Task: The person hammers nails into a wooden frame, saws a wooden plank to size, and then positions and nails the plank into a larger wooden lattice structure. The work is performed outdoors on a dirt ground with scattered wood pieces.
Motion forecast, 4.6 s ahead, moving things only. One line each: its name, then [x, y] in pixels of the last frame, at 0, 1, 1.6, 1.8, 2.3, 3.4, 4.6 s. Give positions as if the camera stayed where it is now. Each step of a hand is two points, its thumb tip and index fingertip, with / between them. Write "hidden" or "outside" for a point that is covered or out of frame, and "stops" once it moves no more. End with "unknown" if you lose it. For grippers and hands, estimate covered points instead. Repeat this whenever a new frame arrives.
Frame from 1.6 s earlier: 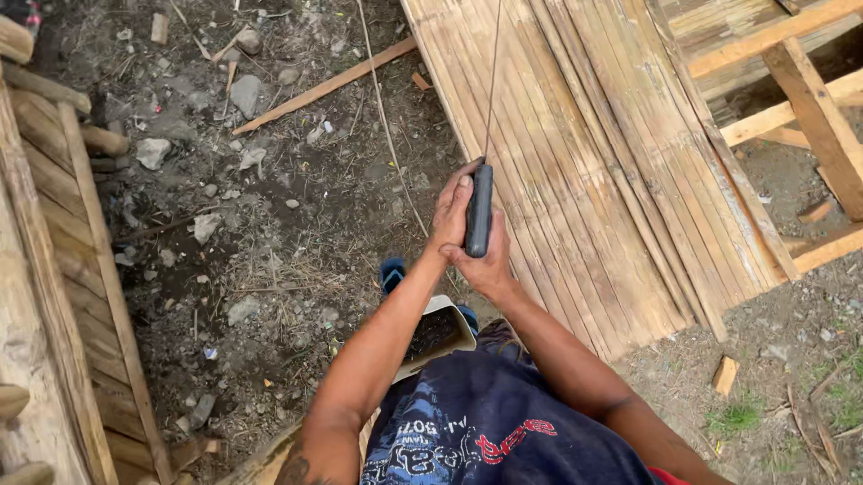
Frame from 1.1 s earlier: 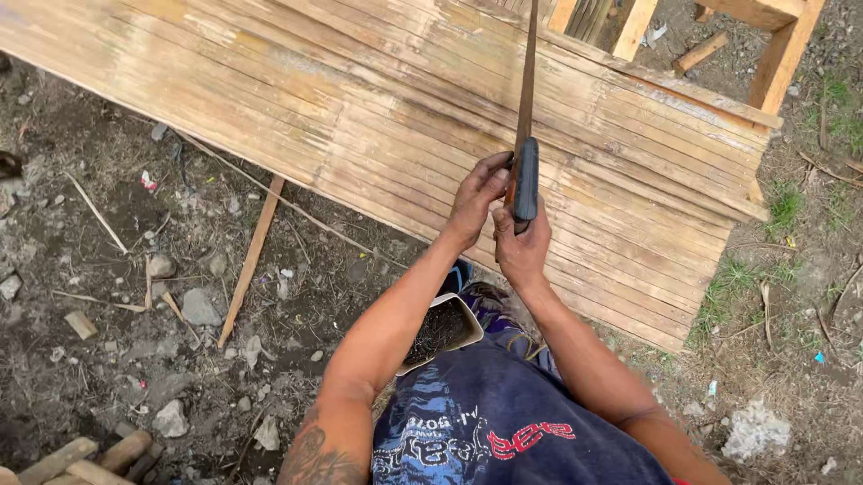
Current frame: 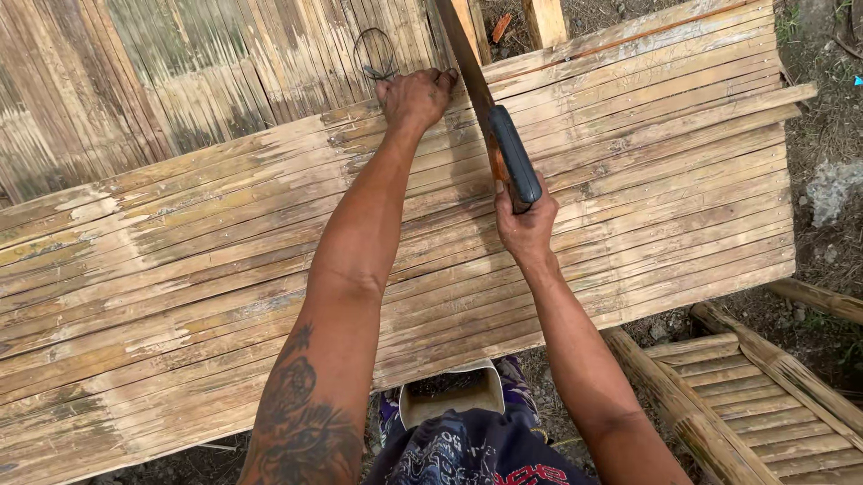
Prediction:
hand saw with black and orange handle: [488, 110] [469, 80] [462, 40] [474, 87] [595, 89] [238, 427] outside
thin bamboo sliver: hidden hidden hidden hidden hidden [358, 298] outside
left hand: [450, 74]/[439, 93] [446, 75]/[439, 100] [432, 99]/[435, 106] [439, 88]/[437, 101] [527, 66]/[525, 32] [320, 328]/[303, 320] outside
right hand: [501, 184]/[507, 178] [480, 154]/[485, 134] [475, 132]/[478, 132] [482, 142]/[486, 124] [588, 189]/[594, 186] [341, 439]/[343, 425] outside

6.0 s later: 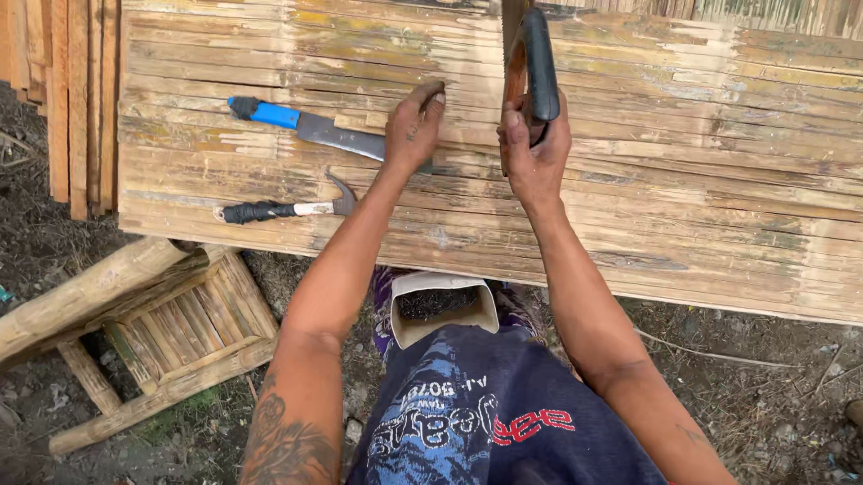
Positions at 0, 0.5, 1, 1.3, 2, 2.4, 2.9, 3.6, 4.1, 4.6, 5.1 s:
hand saw with black and orange handle: [523, 34] outside [436, 2] [433, 9] outside outside outside outside [407, 64] [287, 81] outside
long bamboo slat: [290, 5] [290, 5] [290, 5] [290, 5] [290, 5] [290, 5] outside outside [452, 121] [445, 198] [420, 214]
left hand: [443, 92]/[440, 77] outside outside/[419, 1] outside outside outside [359, 11]/outside [323, 1]/outside [433, 121]/[442, 99] [327, 205]/[320, 186] [180, 120]/[193, 112]
right hand: [521, 107]/[530, 98] [426, 57]/[431, 63] [424, 63]/[426, 67] [424, 64]/[426, 59] [426, 47]/[424, 58] [423, 33]/[420, 45] [427, 78]/[431, 82] [346, 77]/[354, 80] [403, 160]/[415, 156] [316, 173]/[329, 173] [100, 90]/[142, 72]

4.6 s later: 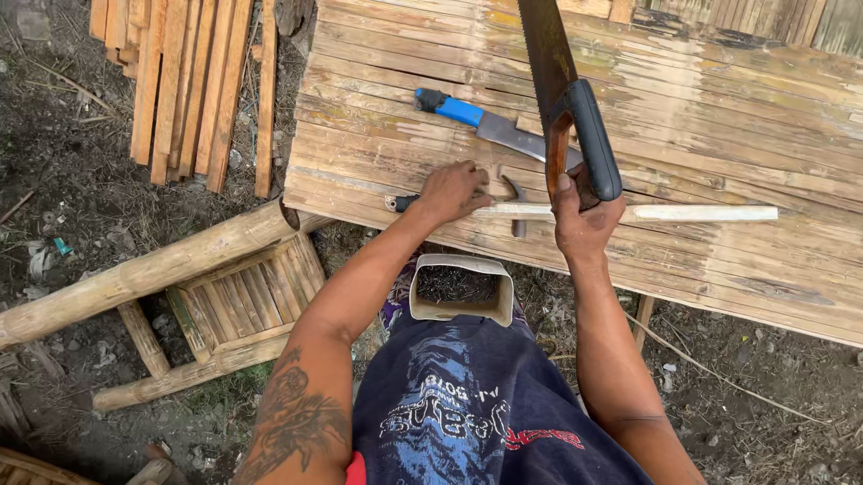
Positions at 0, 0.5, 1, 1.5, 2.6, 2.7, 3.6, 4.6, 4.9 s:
hand saw with black and orange handle: [560, 88] outside outside outside outside outside outside outside outside
long bamboo slat: [620, 213] [557, 213] stops
left hand: [492, 205]/[481, 185] [372, 106]/[382, 100] outside outside outside outside outside outside/[361, 5] outside
right hand: [564, 177]/[569, 178] [378, 74]/[403, 60] [339, 47]/[346, 48] [321, 23]/[326, 30] outside outside/[326, 1] outside/[320, 3] [324, 27]/[323, 38] [332, 19]/[332, 27]

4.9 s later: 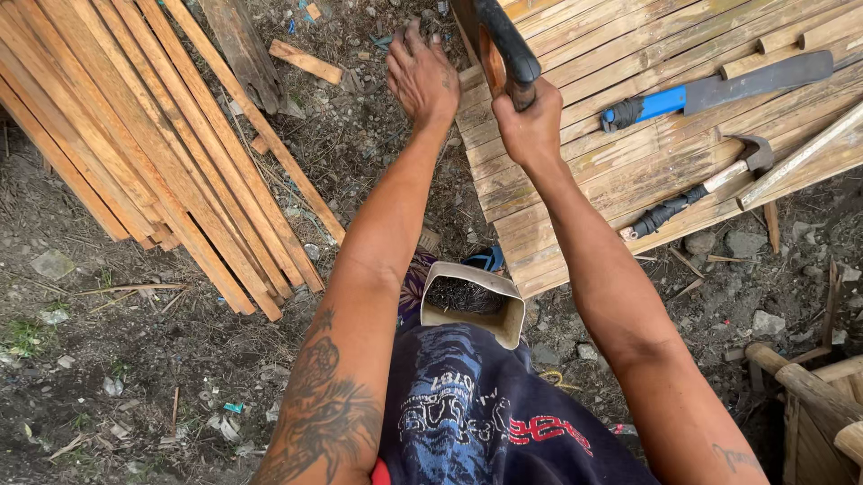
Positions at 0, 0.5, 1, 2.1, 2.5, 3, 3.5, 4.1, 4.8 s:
hand saw with black and orange handle: [488, 27] [512, 95] [500, 72] [517, 107] [519, 127] [528, 141] [511, 109] [515, 136] [540, 180]
left hand: [437, 45]/[416, 30] [452, 56]/[459, 78] [445, 62]/[457, 96] [465, 85]/[465, 102] [470, 97]/[470, 118] [470, 93]/[470, 113] [462, 87]/[475, 115] [461, 94]/[468, 117] [476, 121]/[472, 141]
right hand: [509, 118]/[515, 126] [531, 158]/[533, 155] [524, 149]/[528, 160] [553, 208]/[557, 221] [544, 203]/[554, 217] [545, 208]/[553, 226] [531, 186]/[536, 191] [536, 205]/[543, 212] [564, 267]/[569, 277]

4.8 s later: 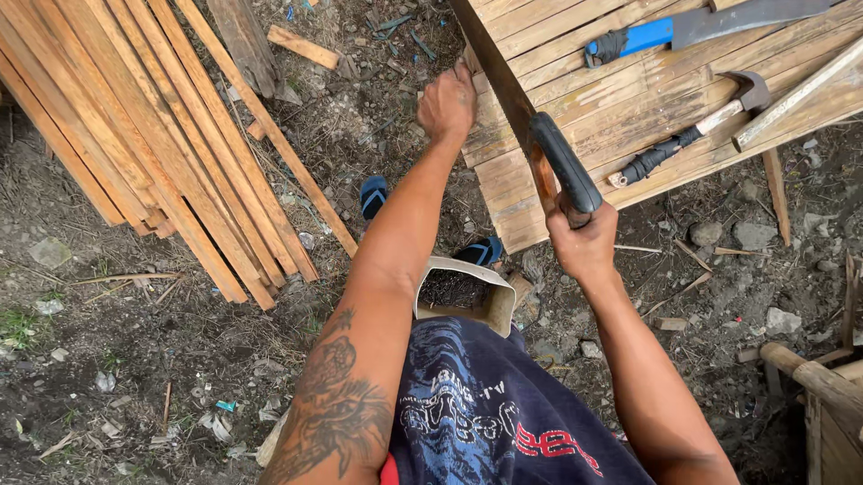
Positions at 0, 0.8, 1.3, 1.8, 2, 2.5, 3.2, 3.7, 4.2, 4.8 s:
hand saw with black and orange handle: [519, 110] [489, 43] [507, 102] [528, 140] [493, 63] [493, 69] [544, 173] [541, 173] [534, 166] [506, 100]
left hand: [457, 67]/[456, 93] [453, 65]/[455, 94] [447, 67]/[458, 99] [453, 71]/[457, 103] [455, 72]/[459, 99] [453, 83]/[435, 79] [479, 103]/[474, 126] [474, 97]/[473, 122] [471, 97]/[467, 123] [484, 125]/[467, 108]
right hand: [547, 206]/[553, 217] [499, 122]/[506, 125] [530, 181]/[536, 190] [551, 226]/[555, 223] [516, 151]/[522, 158] [515, 133]/[521, 136] [566, 254]/[568, 236] [557, 241]/[559, 242] [550, 234]/[548, 211] [523, 170]/[523, 164]

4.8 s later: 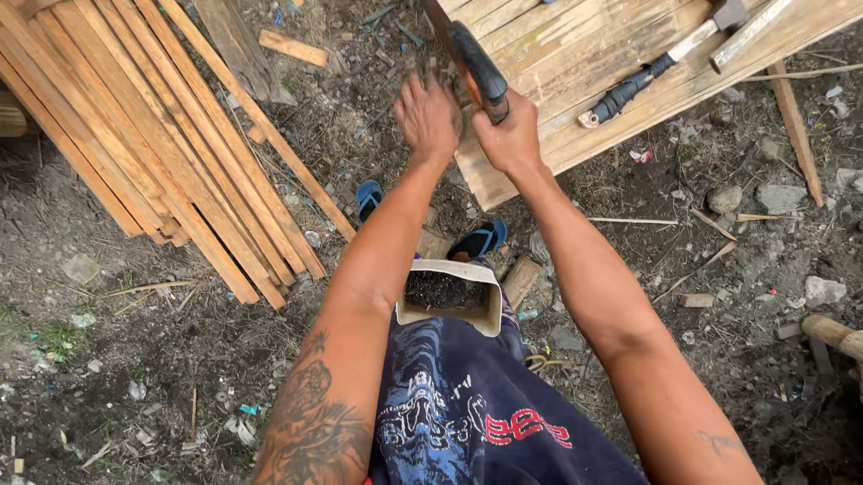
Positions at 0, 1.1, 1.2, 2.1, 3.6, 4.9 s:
hand saw with black and orange handle: [456, 40] [465, 59] [487, 99] [497, 125] [527, 164] [537, 99]
left hand: [446, 78]/[429, 64] [450, 89]/[452, 113] [449, 83]/[454, 112] [444, 94]/[453, 119] [466, 114]/[469, 144] [436, 116]/[429, 107]
right hand: [483, 113]/[484, 108] [499, 144]/[500, 136] [516, 173]/[519, 164] [524, 204]/[523, 190] [556, 250]/[553, 220] [562, 190]/[565, 194]

